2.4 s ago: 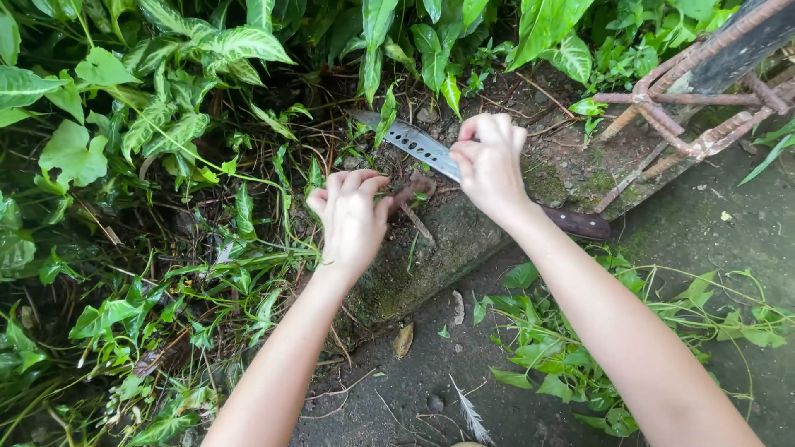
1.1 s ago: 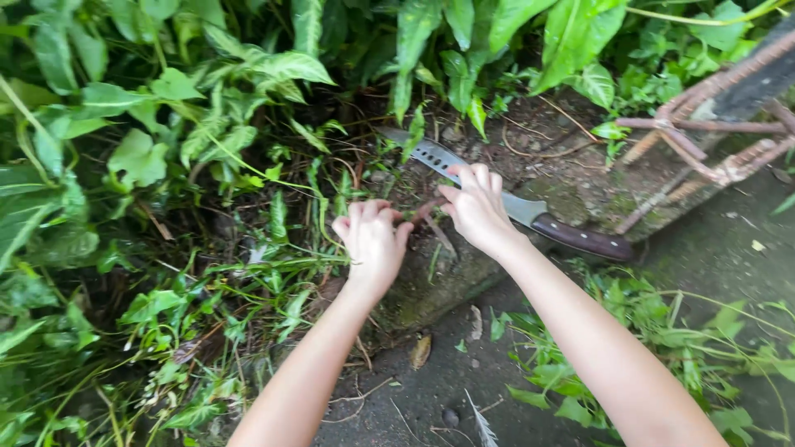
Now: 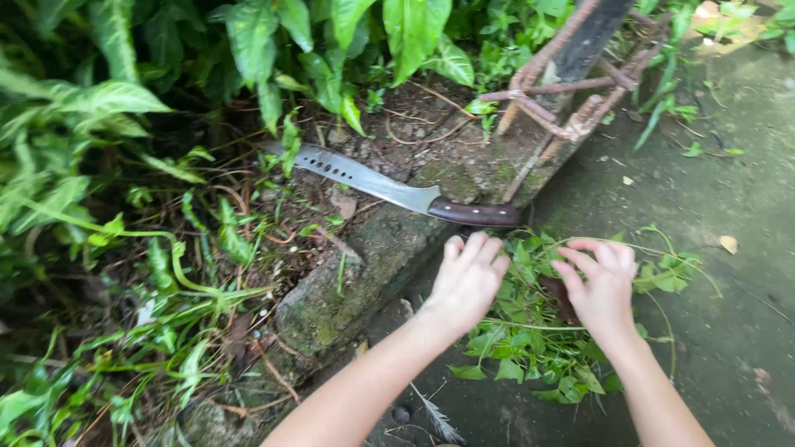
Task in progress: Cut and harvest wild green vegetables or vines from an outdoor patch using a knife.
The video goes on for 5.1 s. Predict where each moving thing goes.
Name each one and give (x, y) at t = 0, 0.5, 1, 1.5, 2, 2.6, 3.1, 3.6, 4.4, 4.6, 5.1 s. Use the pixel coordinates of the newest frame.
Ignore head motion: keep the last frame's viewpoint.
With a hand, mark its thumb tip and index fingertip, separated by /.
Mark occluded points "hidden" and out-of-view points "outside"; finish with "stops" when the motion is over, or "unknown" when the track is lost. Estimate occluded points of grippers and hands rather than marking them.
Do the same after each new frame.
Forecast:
small green leafy sprig: hidden hidden (297, 214) (305, 194) (347, 171) (333, 97) (529, 264) hidden hidden hidden hidden
left hand: (486, 280)/(499, 263) (299, 242)/(293, 223) (297, 230)/(285, 229) (306, 208)/(296, 206) (338, 189)/(336, 187) (336, 110)/(323, 109) (527, 286)/(528, 255) (377, 205)/(376, 191) (330, 198)/(330, 197) (330, 194)/(325, 187) (304, 129)/(302, 126)
right hand: (557, 266)/(561, 254) (339, 219)/(333, 209) (311, 200)/(308, 196) (312, 225)/(314, 209) (353, 197)/(354, 194) (344, 123)/(346, 118) (538, 286)/(551, 279) (457, 229)/(461, 220) (339, 205)/(341, 202) (338, 197)/(339, 195) (319, 132)/(320, 133)

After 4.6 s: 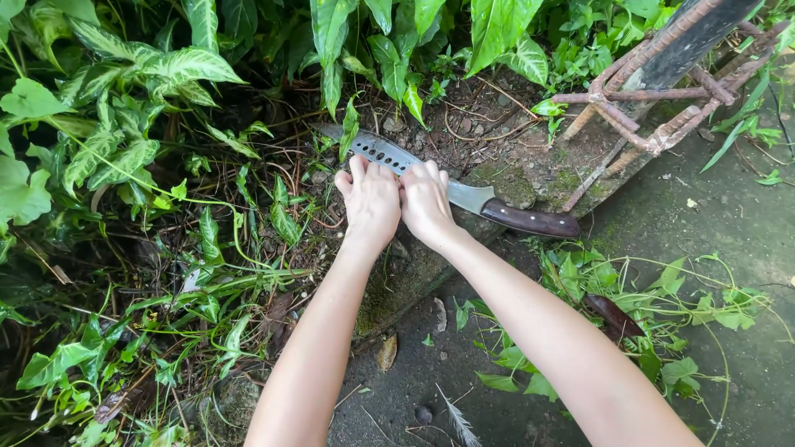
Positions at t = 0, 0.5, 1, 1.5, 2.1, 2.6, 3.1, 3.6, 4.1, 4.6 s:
short brown twig: hidden (398, 116) (680, 235) hidden hidden hidden hidden hidden hidden hidden
left hand: (393, 187)/(389, 180) (392, 120)/(389, 117) (612, 231)/(617, 204) (563, 295)/(573, 277) (349, 200)/(350, 182) (307, 236)/(311, 218) (264, 202)/(263, 197) (211, 202)/(212, 200) (360, 235)/(359, 213) (545, 322)/(555, 289)
right hand: (400, 191)/(401, 189) (402, 125)/(402, 126) (702, 248)/(720, 242) (609, 288)/(617, 264) (413, 204)/(408, 190) (334, 238)/(338, 229) (288, 206)/(286, 191) (243, 217)/(248, 220) (398, 231)/(396, 226) (609, 333)/(613, 319)

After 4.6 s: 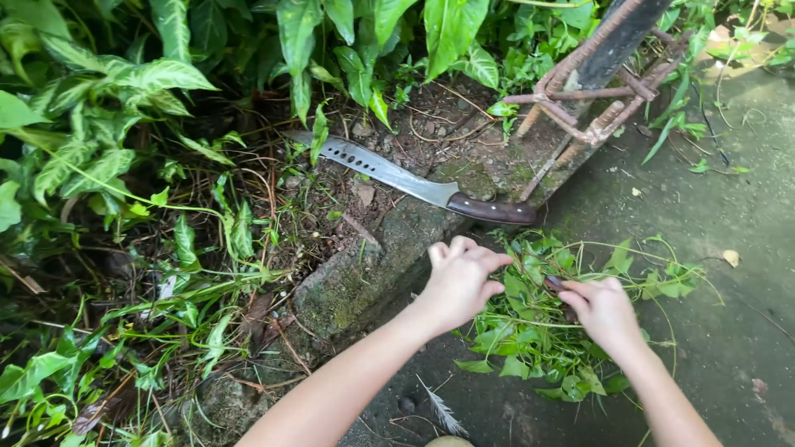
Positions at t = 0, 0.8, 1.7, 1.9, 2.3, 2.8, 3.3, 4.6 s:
large knife with perforated blade and dark handle: (410, 183) (410, 183) (410, 183) (410, 183) (410, 183) (410, 183) (410, 183) (443, 306)
left hand: (502, 291)/(508, 261) (234, 254)/(228, 256) (241, 253)/(232, 245) (250, 249)/(245, 239) (267, 239)/(262, 231) (263, 218)/(260, 214) (238, 262)/(239, 246) (285, 263)/(279, 245)
right hand: (564, 298)/(567, 285) (296, 238)/(290, 231) (260, 254)/(262, 251) (271, 243)/(275, 243) (290, 234)/(291, 236) (280, 219)/(282, 217) (469, 219)/(464, 201) (526, 372)/(518, 331)

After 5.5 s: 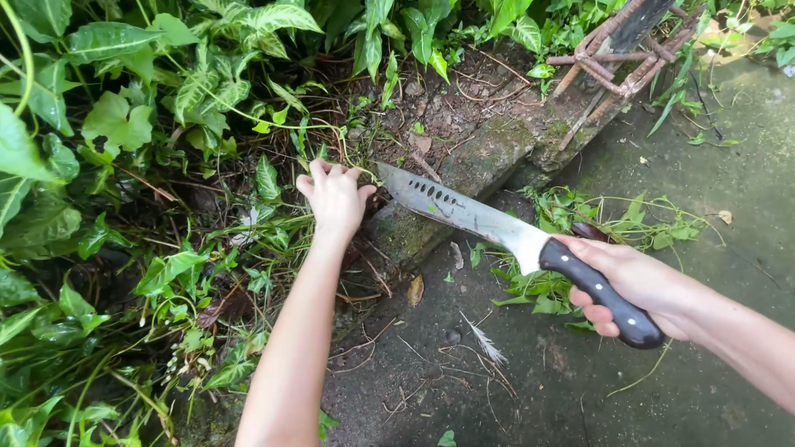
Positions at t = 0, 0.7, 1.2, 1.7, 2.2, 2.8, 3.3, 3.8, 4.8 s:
large knife with perforated blade and dark handle: (503, 230) (566, 205) (491, 255) (491, 272) (436, 288) (418, 282) (479, 300) (422, 308) (439, 281)
bunch of cut green vine stems: hidden hidden (313, 235) (302, 231) (269, 236) (277, 233) (286, 222) (277, 227) (258, 221)
left hand: (374, 190)/(358, 173) (387, 213)/(369, 193) (330, 254)/(300, 229) (308, 272)/(297, 263) (232, 259)/(229, 260) (262, 267)/(286, 235) (266, 253)/(269, 244) (252, 254)/(253, 255) (210, 240)/(224, 219)
right hand: (573, 243)/(548, 243) (620, 200)/(598, 199) (581, 281)/(559, 255) (602, 319)/(579, 287) (513, 313)/(476, 296) (481, 310)/(458, 284) (555, 326)/(534, 307) (481, 311)/(460, 306) (506, 311)/(483, 290)

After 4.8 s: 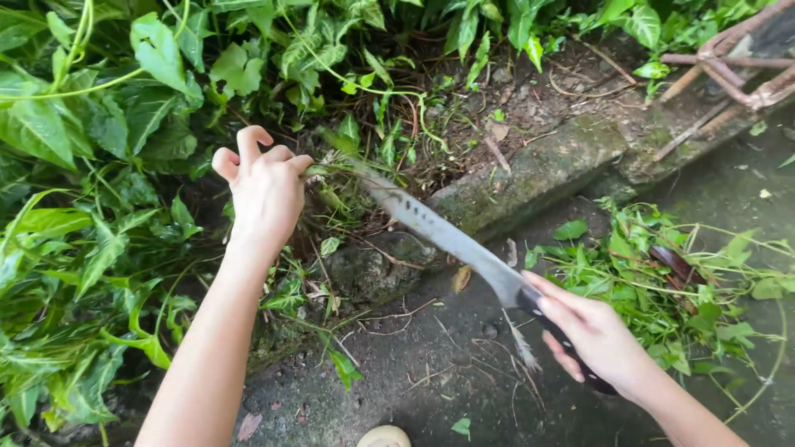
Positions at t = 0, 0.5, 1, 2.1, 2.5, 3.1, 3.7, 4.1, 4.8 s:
large knife with perforated blade and dark handle: (482, 262) (482, 160) (507, 124) (529, 141) stops
bunch of cut green vine stems: (333, 171) (400, 174) (407, 181) (703, 286) hidden hidden hidden hidden hidden
left hand: (293, 178)/(307, 163) (371, 175)/(379, 164) (380, 183)/(388, 171) (679, 282)/(692, 264) (453, 214)/(450, 205) (243, 248)/(233, 235) (265, 262)/(259, 237) (299, 320)/(299, 304) (263, 251)/(254, 251)
right hand: (542, 305)/(523, 282) (498, 212)/(503, 186) (533, 161)/(548, 134) (703, 301)/(709, 271) (532, 236)/(529, 215) (324, 234)/(313, 225) (456, 239)/(446, 231) (348, 296)/(339, 287) (270, 261)/(271, 263)

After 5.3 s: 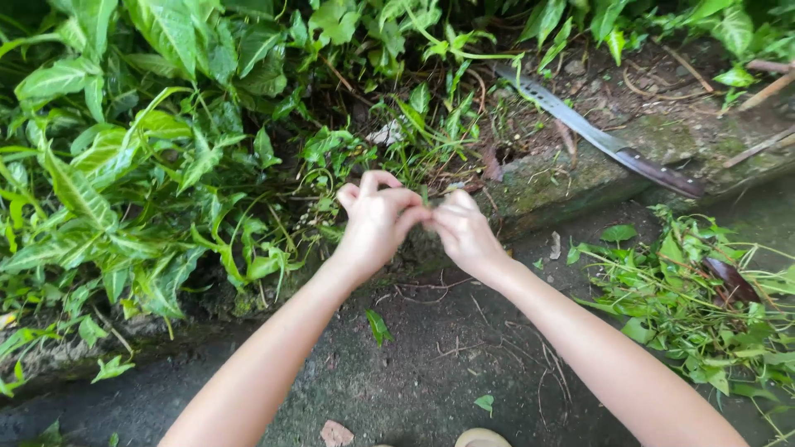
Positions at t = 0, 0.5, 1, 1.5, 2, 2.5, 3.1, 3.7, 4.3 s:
tuft of thin green shoots: hidden hidden hidden (409, 153) (416, 155) (440, 148) (678, 238) (724, 261) hidden
left hand: (426, 216)/(419, 210) (522, 261)/(530, 245) (482, 219)/(482, 217) (394, 183)/(392, 183) (408, 171)/(407, 169) (436, 118)/(429, 119) (618, 251)/(629, 217) (610, 259)/(628, 237) (410, 181)/(408, 170)
right hand: (432, 224)/(431, 224) (664, 294)/(673, 283) (527, 228)/(525, 217) (415, 189)/(410, 175) (418, 176)/(419, 180) (443, 120)/(445, 122) (705, 251)/(704, 248) (631, 256)/(639, 231) (441, 171)/(437, 159)

